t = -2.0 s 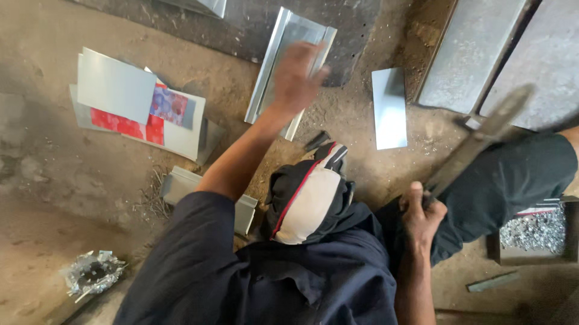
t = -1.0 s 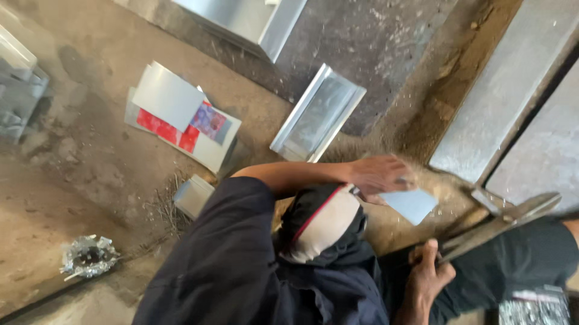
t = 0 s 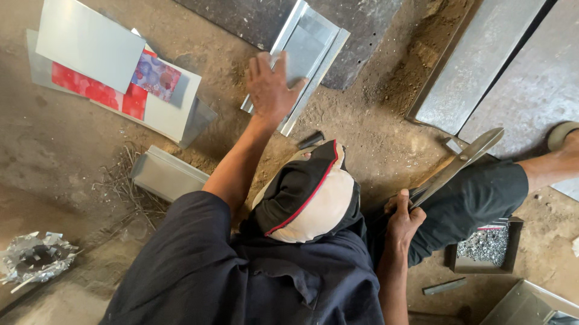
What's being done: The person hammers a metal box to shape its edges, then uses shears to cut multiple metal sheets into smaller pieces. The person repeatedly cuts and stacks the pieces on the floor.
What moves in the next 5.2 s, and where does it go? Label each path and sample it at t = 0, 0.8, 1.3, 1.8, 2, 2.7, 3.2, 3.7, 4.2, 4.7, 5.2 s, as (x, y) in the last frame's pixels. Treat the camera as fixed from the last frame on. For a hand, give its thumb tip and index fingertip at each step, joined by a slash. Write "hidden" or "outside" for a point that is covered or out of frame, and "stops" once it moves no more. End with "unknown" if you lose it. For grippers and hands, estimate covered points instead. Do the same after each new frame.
large metal shears: (455, 166) (450, 165) (450, 165) (456, 172) (458, 169) (457, 162) (458, 174) (468, 195) (464, 189) (482, 180) (397, 137)
folded metal channel tray: (299, 68) (297, 55) (289, 51) (297, 57) stops
small flat metal plate: (299, 61) (291, 65) (287, 55) stops
grey metal sheet: (90, 43) (90, 43) (90, 43) (90, 43) (84, 34) (77, 52) (268, 17) (277, 37) (278, 51) (268, 12) outside
left hand: (303, 79)/(280, 51) (276, 33)/(284, 45) (279, 20)/(281, 45) (146, 14)/(99, 14) (109, 39)/(48, 65) (78, 70)/(72, 62) (236, 39)/(236, 24) (249, 51)/(251, 35) (248, 54)/(247, 41) (250, 37)/(254, 13) outside
right hand: (405, 190)/(394, 203) (403, 189)/(393, 204) (401, 189)/(389, 207) (404, 187)/(397, 205) (415, 180)/(405, 193) (403, 185)/(398, 198) (411, 200)/(397, 216) (418, 217)/(403, 232) (415, 214)/(400, 231) (426, 206)/(405, 220) (377, 165)/(371, 157)

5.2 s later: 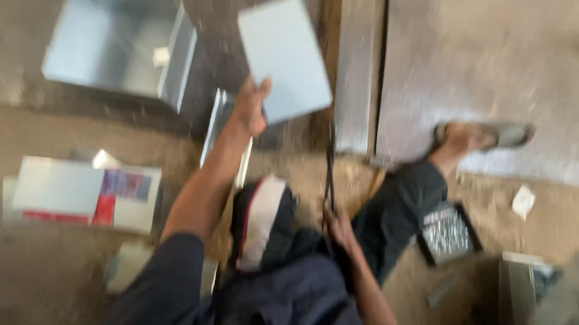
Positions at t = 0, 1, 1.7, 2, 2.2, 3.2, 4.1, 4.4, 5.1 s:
large metal shears: (330, 176) (331, 170) (331, 172) (331, 170) (335, 156) (338, 144) (314, 203) (320, 215) (320, 215)
grey metal sheet: (284, 60) (328, 107) (330, 118) (326, 121) (328, 131) (319, 166) (286, 142) (310, 146) (310, 144)
curved grey metal strip: hidden hidden hidden hidden hidden hidden (343, 138) (343, 138) (355, 153)
left hand: (271, 79)/(269, 62) (316, 110)/(317, 92) (314, 144)/(316, 125) (317, 142)/(317, 121) (320, 139)/(319, 118) (321, 177)/(324, 166) (285, 143)/(285, 133) (310, 152)/(313, 147) (309, 144)/(308, 135)
right hand: (325, 202)/(320, 199) (324, 206)/(324, 218) (322, 205)/(319, 211) (322, 204)/(326, 222) (322, 204)/(318, 208) (320, 203)/(319, 195) (305, 207)/(322, 214) (338, 164)/(351, 157) (345, 169)/(344, 168)

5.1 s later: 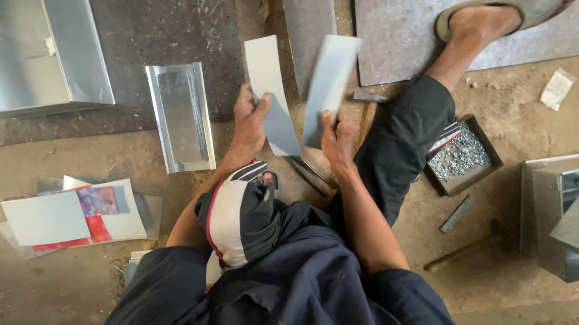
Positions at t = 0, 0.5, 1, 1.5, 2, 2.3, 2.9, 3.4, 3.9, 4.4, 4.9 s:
grey metal sheet: (271, 95) (284, 106) (264, 105) (273, 86) (294, 90) (296, 106) (284, 107) (287, 113) (283, 118) (265, 114) (252, 117)
curved grey metal strip: (329, 88) (287, 107) hidden hidden hidden hidden hidden hidden hidden hidden hidden
left hand: (271, 95)/(267, 82) (277, 103)/(273, 82) (230, 70)/(209, 57) (236, 56)/(232, 41) (250, 69)/(249, 44) (267, 95)/(254, 68) (236, 95)/(236, 74) (234, 94)/(242, 90) (219, 100)/(237, 91) (255, 115)/(246, 89) (259, 121)/(247, 96)
right hand: (324, 112)/(323, 108) (284, 146)/(283, 131) (305, 141)/(311, 154) (310, 123)/(311, 122) (326, 106)/(328, 108) (332, 107)/(339, 114) (333, 117)/(332, 123) (328, 124)/(332, 131) (327, 129)/(325, 133) (303, 119)/(310, 130) (295, 121)/(298, 131)

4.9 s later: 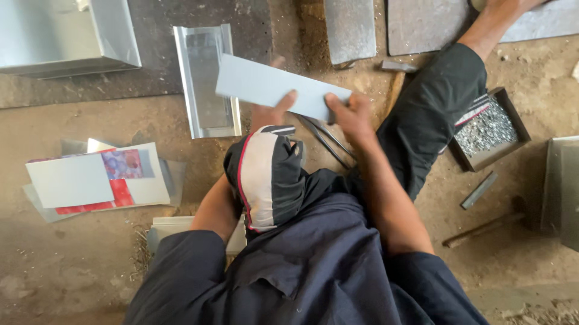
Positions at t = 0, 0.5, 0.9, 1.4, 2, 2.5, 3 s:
large metal shears: (324, 137) (324, 137) (324, 137) (324, 137) (295, 116) (299, 118) (299, 118)
grey metal sheet: (283, 88) (295, 94) (297, 87) (290, 87) (198, 78) (213, 77) (212, 77)
left hand: (292, 92)/(282, 64) (265, 83)/(255, 58) (257, 76)/(264, 66) (293, 91)/(286, 81) (186, 74)/(177, 61) (199, 79)/(188, 67) (191, 78)/(175, 68)
right hand: (327, 95)/(329, 106) (338, 104)/(340, 108) (341, 104)/(337, 110) (329, 103)/(331, 116) (317, 119)/(314, 121) (346, 133)/(344, 135) (349, 139)/(348, 140)

